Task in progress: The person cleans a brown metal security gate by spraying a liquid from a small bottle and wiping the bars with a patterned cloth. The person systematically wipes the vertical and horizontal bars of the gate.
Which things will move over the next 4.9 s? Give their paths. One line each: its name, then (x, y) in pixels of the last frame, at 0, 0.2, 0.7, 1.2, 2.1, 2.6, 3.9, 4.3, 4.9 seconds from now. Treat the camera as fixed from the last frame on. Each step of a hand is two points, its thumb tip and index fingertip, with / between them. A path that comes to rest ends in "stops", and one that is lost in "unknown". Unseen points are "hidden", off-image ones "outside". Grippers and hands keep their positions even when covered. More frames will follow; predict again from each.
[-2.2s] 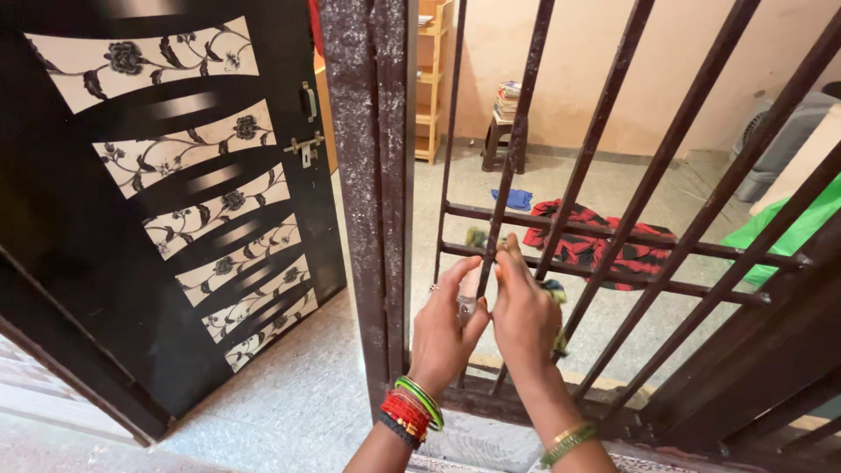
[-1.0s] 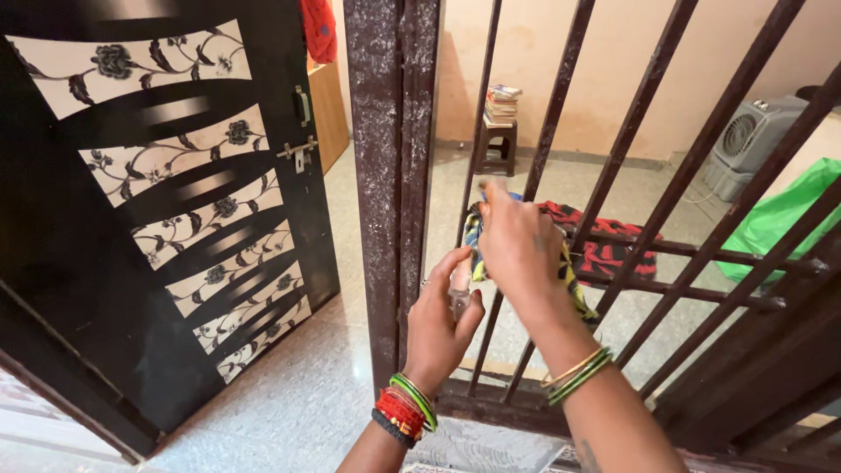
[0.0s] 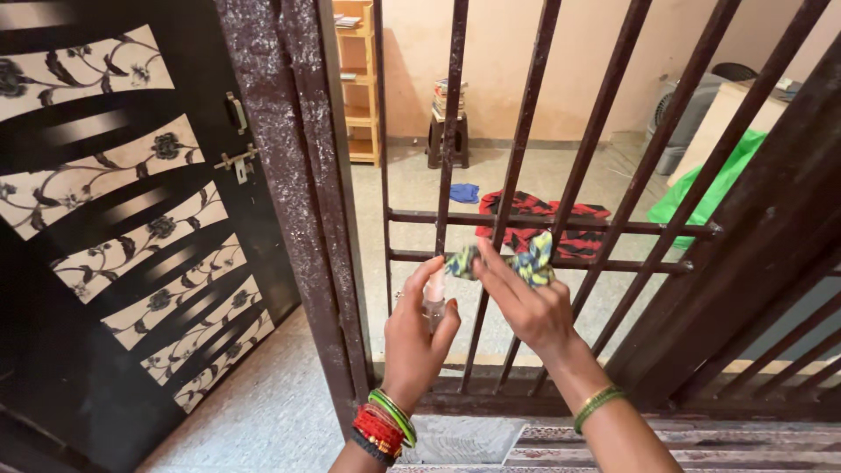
green and blue patterned cloth: (513, 261) (533, 273) (544, 256) (519, 263) (539, 231) (483, 346) (439, 307) (447, 322) (437, 337)
small clear spray bottle: (432, 304) (437, 307) (499, 297) (482, 299) (445, 326) (434, 330) (491, 354) (509, 348) (486, 318)
left hand: (451, 303)/(434, 261) (455, 305)/(437, 261) (516, 295)/(498, 251) (500, 297)/(479, 256) (462, 323)/(440, 283) (451, 329)/(431, 287) (423, 299)/(427, 298) (438, 328)/(435, 311) (432, 346)/(424, 317)
right hand: (502, 275)/(483, 259) (535, 275)/(521, 258) (519, 267)/(517, 239) (506, 255)/(507, 253) (493, 246)/(490, 237) (475, 348)/(475, 332) (471, 350)/(481, 302) (489, 341)/(501, 303) (471, 328)/(470, 281)

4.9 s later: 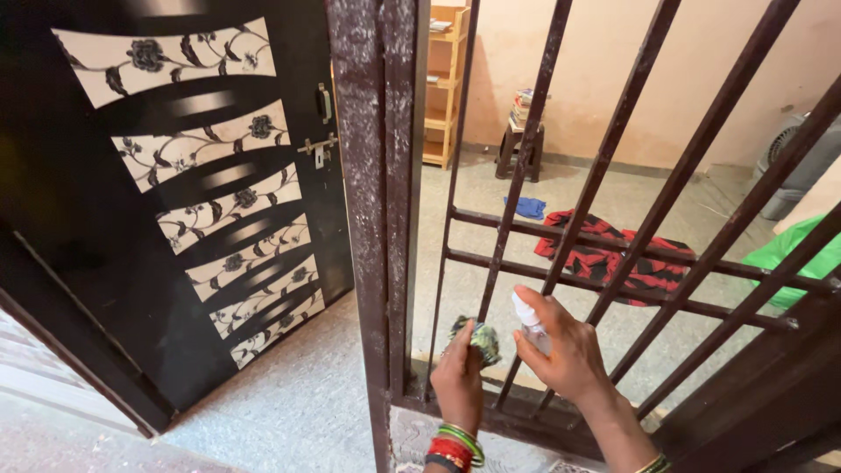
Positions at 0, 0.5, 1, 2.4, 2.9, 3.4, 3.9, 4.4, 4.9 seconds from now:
green and blue patterned cloth: (480, 339) (473, 318) (488, 297) (474, 363) (473, 355) (488, 293) (472, 346) (464, 376) (485, 283)
small clear spray bottle: (534, 328) (507, 375) (530, 375) (541, 379) (530, 372) (538, 368) (536, 369) (545, 370) (557, 367)
left hand: (472, 347)/(469, 317) (467, 322)/(463, 300) (488, 307)/(479, 281) (471, 360)/(468, 337) (466, 359)/(463, 336) (485, 308)/(479, 275) (467, 351)/(464, 327) (458, 379)/(458, 356) (476, 292)/(471, 265)
right hand: (515, 335)/(522, 288) (486, 369)/(512, 318) (511, 368)/(530, 328) (525, 378)/(542, 323) (515, 378)/(536, 324) (523, 375)/(548, 320) (521, 374)/(542, 318) (527, 375)/(548, 319) (540, 371)/(563, 320)

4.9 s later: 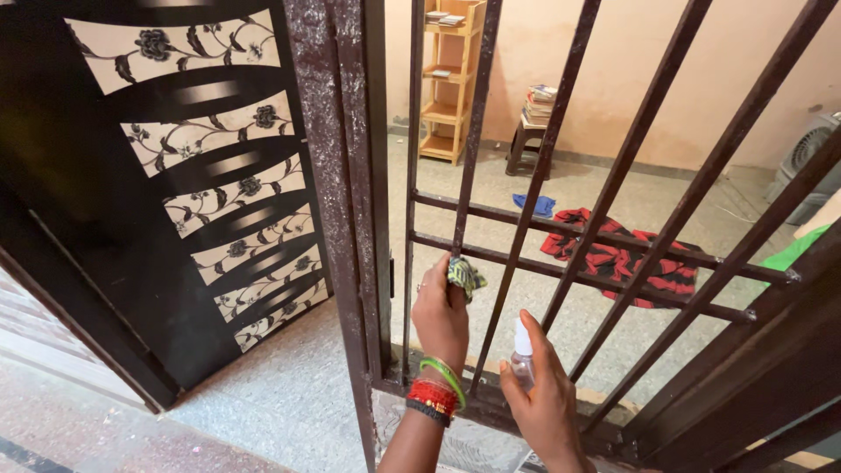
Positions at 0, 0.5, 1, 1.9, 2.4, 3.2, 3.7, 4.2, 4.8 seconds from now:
green and blue patterned cloth: (463, 277) (437, 385) (484, 364) (504, 290) (471, 383) (496, 310) (476, 393) (544, 335) (539, 319)
small clear spray bottle: (522, 361) (519, 385) (542, 396) (560, 374) (560, 387) (566, 381) (555, 375) (579, 384) (577, 380)
left hand: (454, 286)/(448, 259) (435, 397)/(427, 383) (479, 370)/(478, 340) (498, 304)/(496, 282) (468, 379)/(471, 358) (492, 325)/(489, 297) (471, 388)/(473, 365) (534, 341)/(545, 307) (530, 328)/(536, 292)
right hand: (506, 364)/(530, 315) (502, 390)/(521, 341) (524, 398)/(546, 349) (540, 372)/(576, 331) (540, 386)/(569, 341) (543, 375)/(578, 338) (537, 368)/(576, 329) (553, 375)/(595, 341) (553, 375)/(591, 338)

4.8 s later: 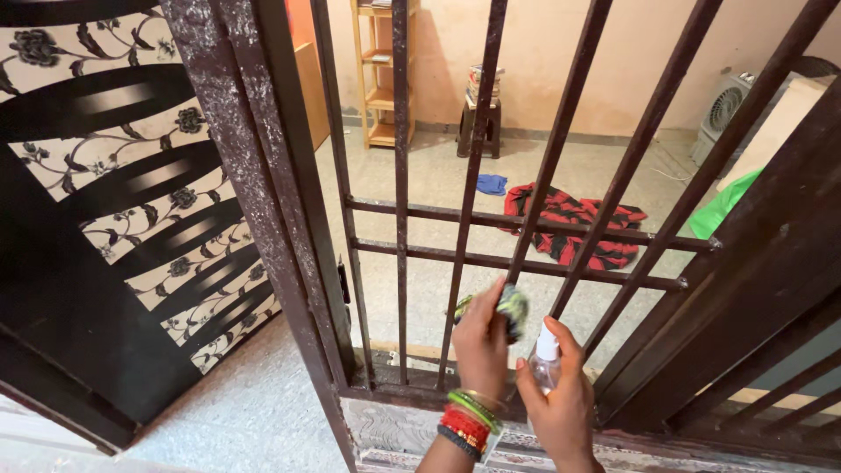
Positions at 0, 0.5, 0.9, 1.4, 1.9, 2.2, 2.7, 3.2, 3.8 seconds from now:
green and blue patterned cloth: (503, 310) (503, 303) (461, 393) (500, 291) (477, 390) (526, 338) (510, 396) (527, 347) (565, 354)
small clear spray bottle: (545, 367) (536, 362) (526, 377) (539, 356) (556, 381) (576, 371) (559, 383) (568, 372) (642, 375)
left hand: (495, 319)/(498, 283) (493, 313)/(491, 284) (459, 393)/(461, 366) (483, 302)/(482, 263) (488, 403)/(490, 395) (519, 335)/(520, 317) (499, 390)/(505, 373) (516, 345)/(520, 326) (556, 354)/(558, 335)
right hand: (522, 365)/(555, 323) (518, 366)/(549, 318) (509, 377)/(531, 334) (522, 350)/(549, 315) (537, 381)/(558, 342) (554, 372)/(582, 329) (540, 386)/(558, 341) (549, 371)/(570, 331) (618, 359)/(665, 321)

